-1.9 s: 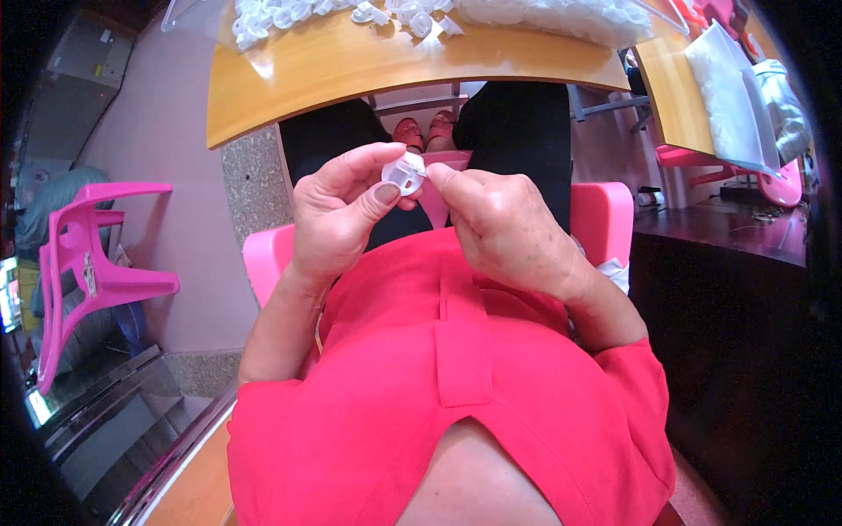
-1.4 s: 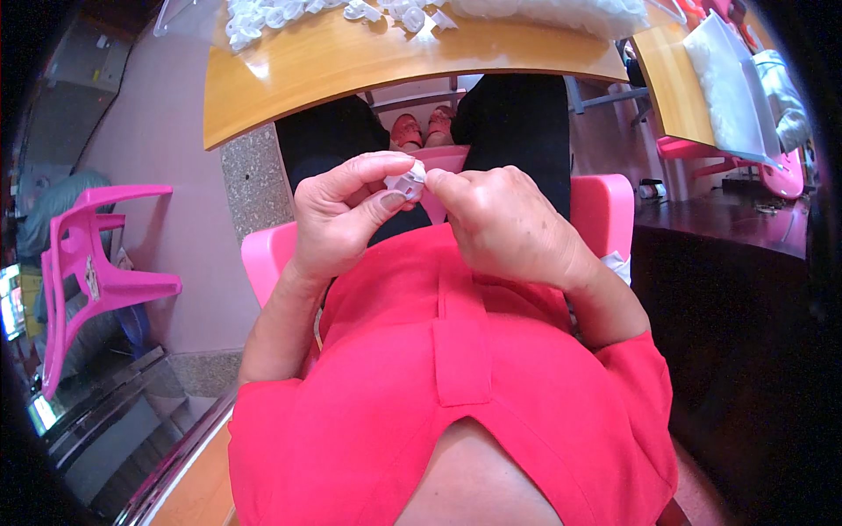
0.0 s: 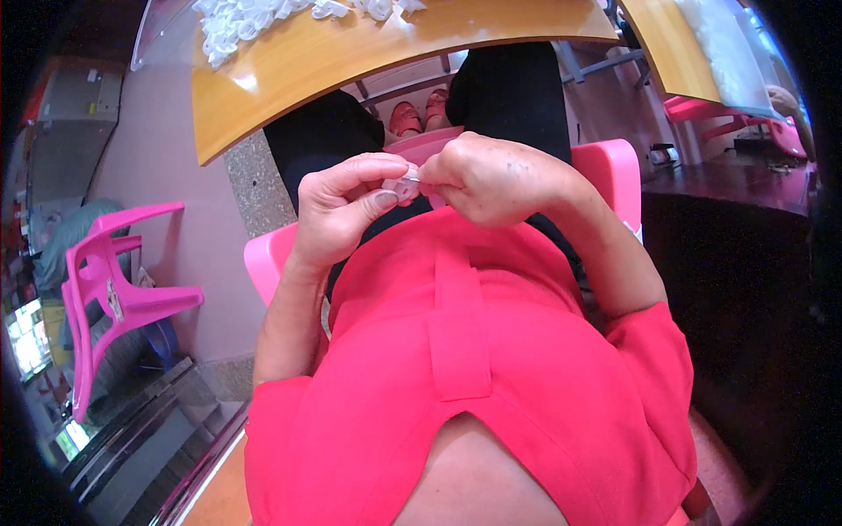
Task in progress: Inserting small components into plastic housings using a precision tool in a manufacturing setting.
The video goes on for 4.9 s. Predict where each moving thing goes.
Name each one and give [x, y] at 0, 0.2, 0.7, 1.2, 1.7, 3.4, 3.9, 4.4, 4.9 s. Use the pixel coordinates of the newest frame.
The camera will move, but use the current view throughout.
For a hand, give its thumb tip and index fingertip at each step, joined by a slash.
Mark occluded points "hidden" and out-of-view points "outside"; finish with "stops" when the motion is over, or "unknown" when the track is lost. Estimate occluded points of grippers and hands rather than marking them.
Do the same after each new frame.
round white plastic housing: [401, 184] [399, 180] [385, 163] [392, 169] [374, 147] [406, 178] [384, 167] [402, 186] [395, 172]
thin metal precision tool: [414, 179] [412, 176] [401, 163] [405, 167] [396, 154] [410, 182] [399, 171] [412, 193] [408, 179]
left hand: [398, 198]/[405, 173] [393, 196]/[401, 168] [374, 172]/[381, 140] [383, 180]/[391, 144] [363, 160]/[364, 125] [407, 180]/[411, 156] [371, 169]/[385, 143] [391, 182]/[409, 166] [377, 164]/[402, 152]
right hand: [441, 193]/[443, 197] [436, 191]/[435, 196] [422, 176]/[423, 181] [434, 188]/[432, 188] [418, 170]/[407, 186] [440, 200]/[439, 190] [437, 189]/[440, 187] [444, 206]/[444, 204] [449, 193]/[438, 181]

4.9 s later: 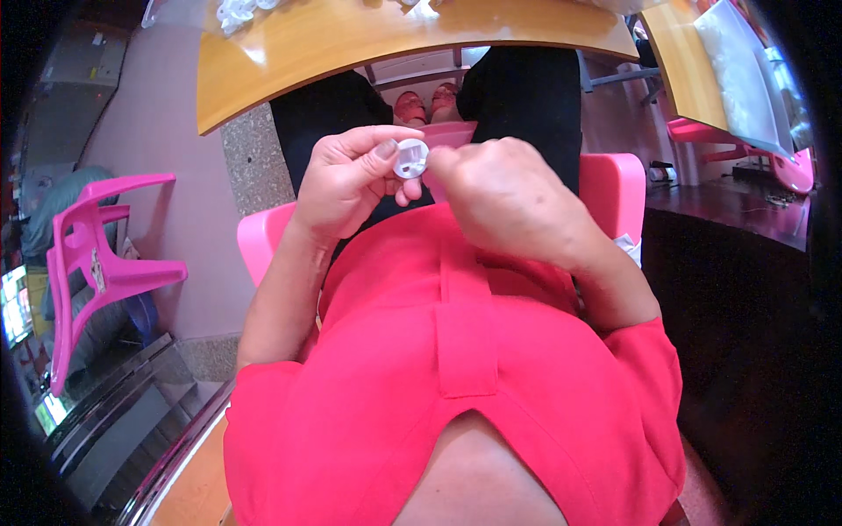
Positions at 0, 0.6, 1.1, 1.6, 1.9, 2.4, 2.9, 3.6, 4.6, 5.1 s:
round white plastic housing: [410, 158] [407, 162] [414, 166] [418, 175] [416, 164] [398, 156] [418, 168] [424, 178] hidden hidden
thin metal precision tool: [422, 167] [424, 168] [424, 174] [427, 184] [425, 172] [429, 150] [425, 179] hidden [430, 139] [432, 135]
left hand: [393, 147]/[419, 138] [381, 146]/[415, 137] [394, 154]/[423, 145] [410, 164]/[429, 159] [404, 150]/[425, 145] [373, 138]/[406, 133] [409, 153]/[427, 149] [420, 165]/[434, 166] unknown
right hand: [464, 186]/[453, 172] [471, 191]/[466, 182] [459, 201]/[456, 189] [463, 207]/[455, 195] [464, 197]/[452, 187] [472, 177]/[470, 170] [457, 198]/[455, 189] [461, 204]/[458, 195] [472, 161]/[478, 158] [476, 166]/[482, 157]

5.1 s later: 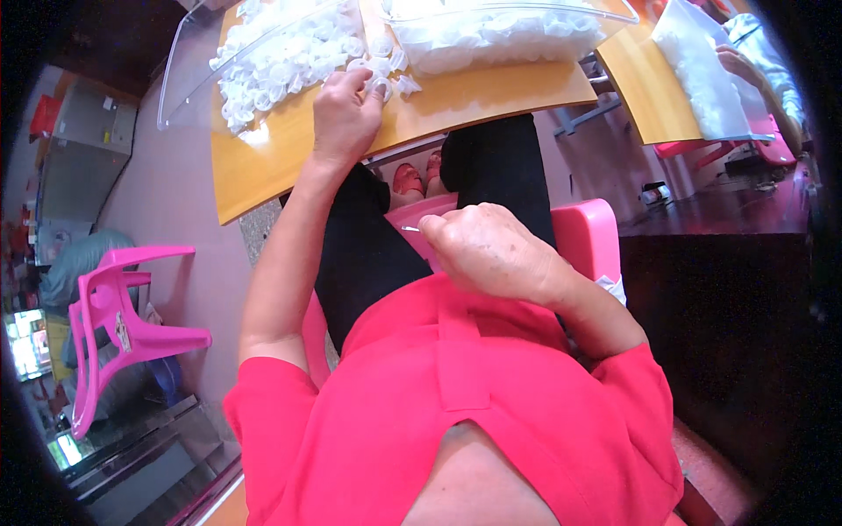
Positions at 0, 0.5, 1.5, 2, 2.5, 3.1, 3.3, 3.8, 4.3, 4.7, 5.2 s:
round white plastic housing: [378, 88] [376, 144] [355, 248] [362, 255] [366, 253] [365, 253] [368, 248] [372, 247] [373, 247] [377, 250] [391, 265]
thin metal precision tool: [412, 229] [422, 179] [390, 242] [387, 251] [387, 251] [386, 244] [389, 238] [394, 235] [396, 237] [397, 240] [410, 254]
left hand: [379, 88]/[370, 77] [366, 142]/[367, 141] [351, 254]/[356, 211] [365, 261]/[364, 225] [370, 262]/[370, 220] [373, 260]/[368, 223] [375, 256]/[373, 221] [378, 255]/[375, 221] [379, 255]/[376, 221] [384, 258]/[381, 225] [399, 273]/[399, 243]
right hand: [451, 249]/[455, 242] [436, 207]/[434, 196] [425, 256]/[398, 242] [425, 263]/[393, 246] [424, 266]/[407, 259] [419, 263]/[403, 265] [420, 258]/[404, 257] [433, 251]/[404, 236] [432, 254]/[409, 238] [430, 260]/[419, 250] [444, 264]/[431, 259]

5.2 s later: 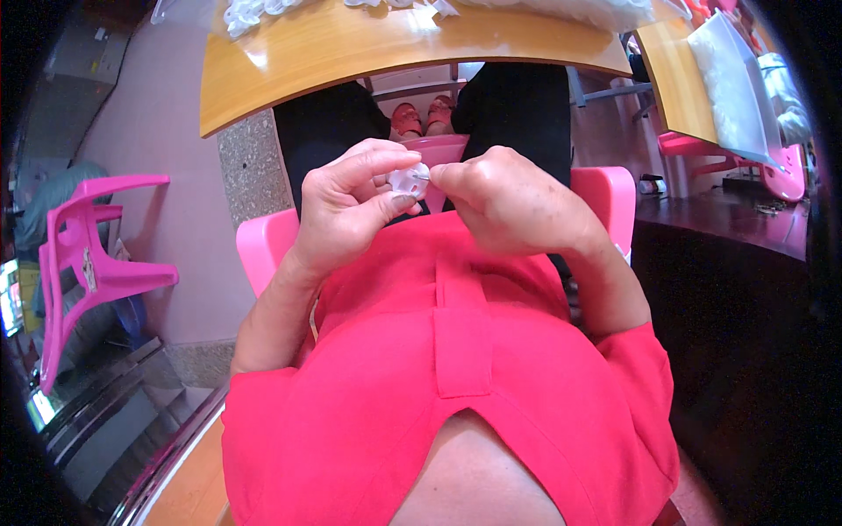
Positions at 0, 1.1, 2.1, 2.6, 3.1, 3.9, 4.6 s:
round white plastic housing: [409, 181] [412, 177] [391, 149] [393, 153] [393, 149] [399, 161] [409, 168]
thin metal precision tool: [425, 178] [424, 175] [411, 157] [407, 167] [409, 159] [411, 169] [429, 167]
left hand: [411, 196]/[419, 160] [411, 194]/[416, 158] [399, 175]/[389, 127] [404, 177]/[393, 130] [402, 179]/[389, 127] [411, 179]/[405, 145] [400, 183]/[410, 139]
right hand: [463, 195]/[449, 186] [461, 204]/[451, 188] [431, 176]/[413, 183] [421, 189]/[421, 188] [432, 185]/[431, 183] [433, 194]/[438, 183] [475, 195]/[462, 174]

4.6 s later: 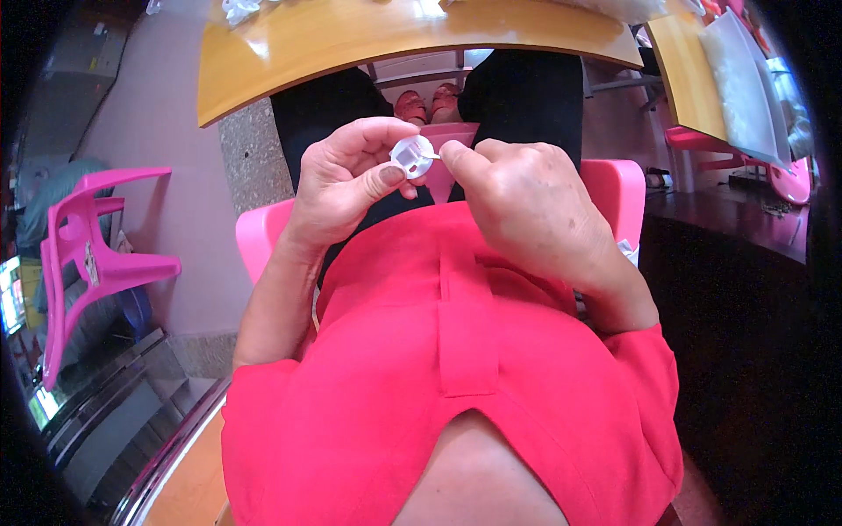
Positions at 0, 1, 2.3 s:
round white plastic housing: [412, 156] [428, 178] [403, 143]
left hand: [402, 172]/[413, 127] [429, 177]/[439, 160] [383, 148]/[398, 116]
right hand: [480, 185]/[467, 164] [464, 201]/[463, 186] [458, 176]/[458, 162]

